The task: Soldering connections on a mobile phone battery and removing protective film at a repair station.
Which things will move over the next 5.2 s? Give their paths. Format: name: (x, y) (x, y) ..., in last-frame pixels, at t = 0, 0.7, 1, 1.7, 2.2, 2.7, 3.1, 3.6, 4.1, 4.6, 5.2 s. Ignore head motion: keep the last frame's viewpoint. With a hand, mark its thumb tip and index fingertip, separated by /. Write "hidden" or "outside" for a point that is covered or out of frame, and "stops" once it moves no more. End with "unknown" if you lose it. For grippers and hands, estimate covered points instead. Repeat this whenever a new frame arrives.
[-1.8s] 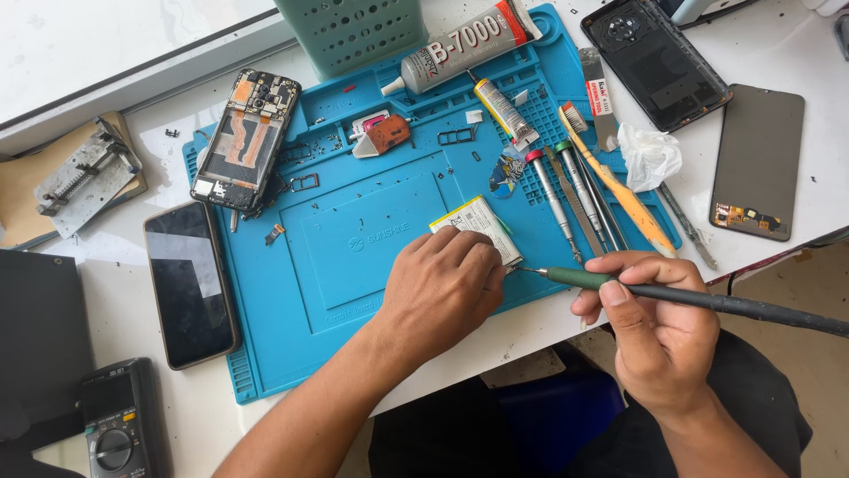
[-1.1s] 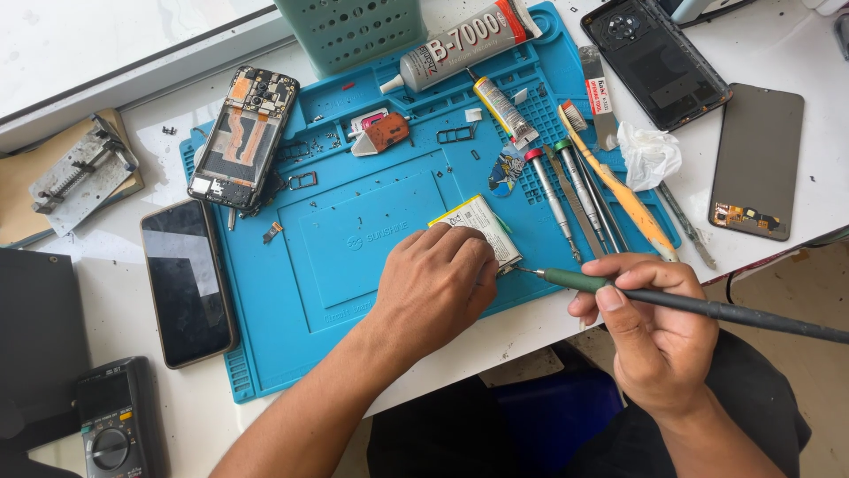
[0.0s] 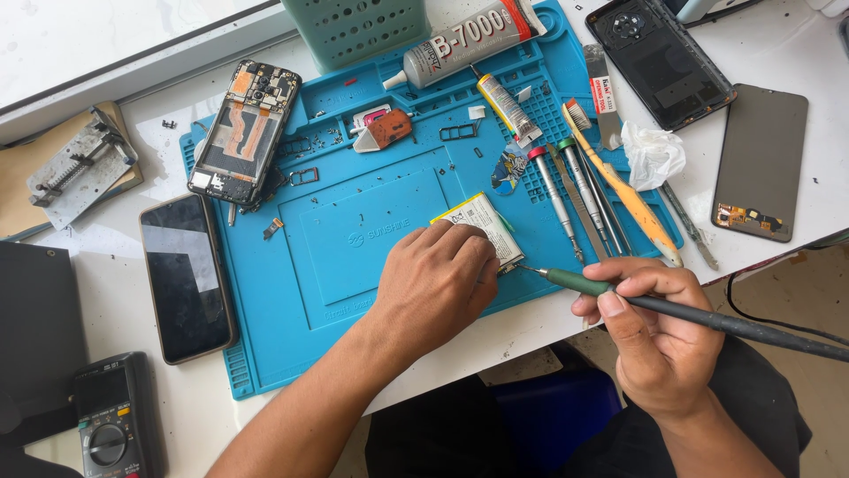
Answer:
green and black soldering iron: (657, 304) (658, 304) (656, 307) (658, 310) (651, 327) stops
left hand: (499, 259)/(484, 260) (498, 260)/(483, 260) (498, 259)/(483, 260) (497, 259)/(484, 259) (487, 253)/(471, 254) stops
right hand: (609, 298)/(622, 295) (611, 296)/(623, 294) (608, 300)/(621, 297) (611, 303)/(623, 300) (610, 321)/(621, 316) (603, 320)/(612, 316) stops

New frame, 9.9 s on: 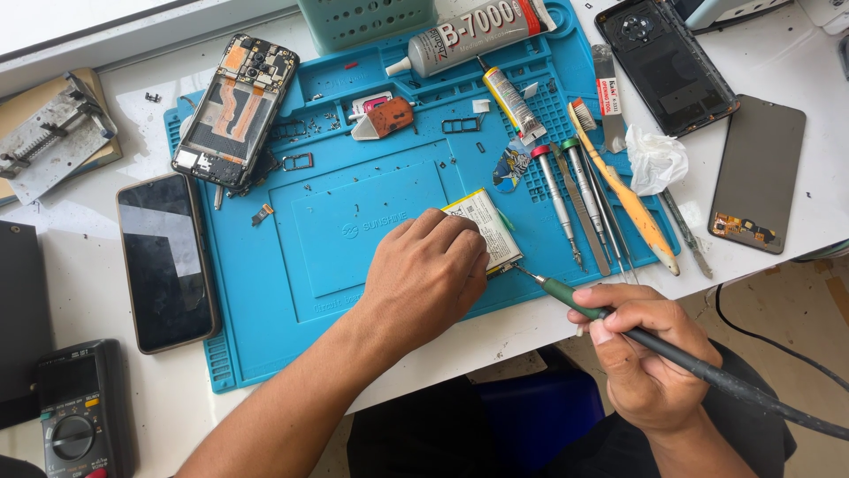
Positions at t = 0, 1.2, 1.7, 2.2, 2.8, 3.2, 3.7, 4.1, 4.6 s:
left hand: (485, 251)/(470, 256) (493, 257)/(479, 258) (501, 261)/(489, 260) (505, 263)/(492, 260) (504, 260)/(491, 261) (505, 261)/(490, 263) (502, 262)/(490, 256) stops

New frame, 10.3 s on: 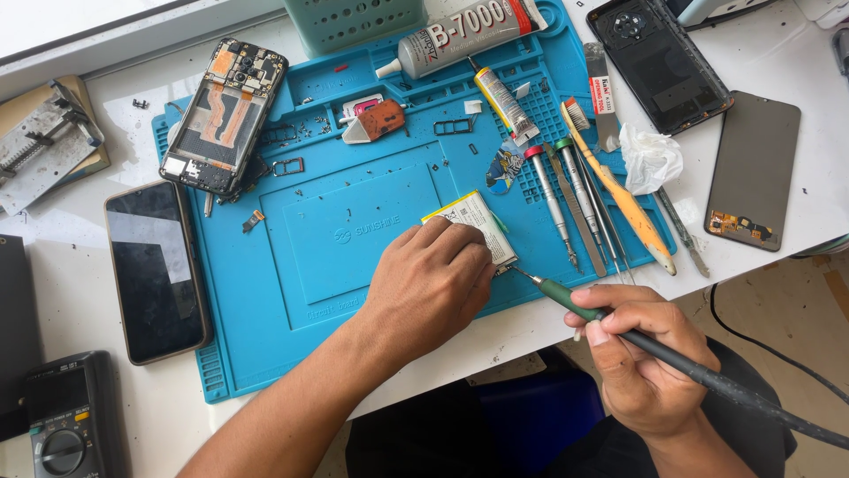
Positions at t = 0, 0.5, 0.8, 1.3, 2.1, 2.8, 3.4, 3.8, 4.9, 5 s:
green and black soldering iron: (635, 337) (634, 339) (635, 339) (662, 300) (664, 343) (664, 376) (668, 374) (647, 348) (632, 347) (632, 347)
right hand: (598, 329)/(605, 328) (596, 331)/(603, 330) (598, 331)/(605, 330) (640, 299)/(661, 289) (633, 343)/(646, 332) (630, 371)/(642, 363) (639, 368)/(650, 360) (613, 338)/(632, 339) (594, 335)/(608, 333) (595, 338)/(609, 332)

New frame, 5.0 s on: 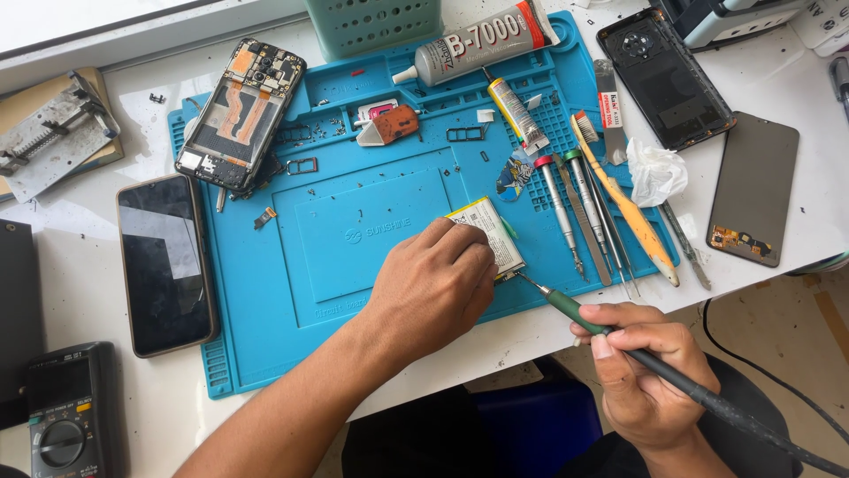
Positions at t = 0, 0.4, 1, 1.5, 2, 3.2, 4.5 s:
green and black soldering iron: (638, 355) (636, 354) (638, 353) (634, 354) (637, 354) (645, 355) (673, 373)
right hand: (602, 344)/(616, 339) (600, 343)/(612, 338) (602, 341)/(614, 337) (601, 343)/(613, 338) (602, 342)/(615, 339) (607, 344)/(624, 343) (646, 377)/(649, 360)

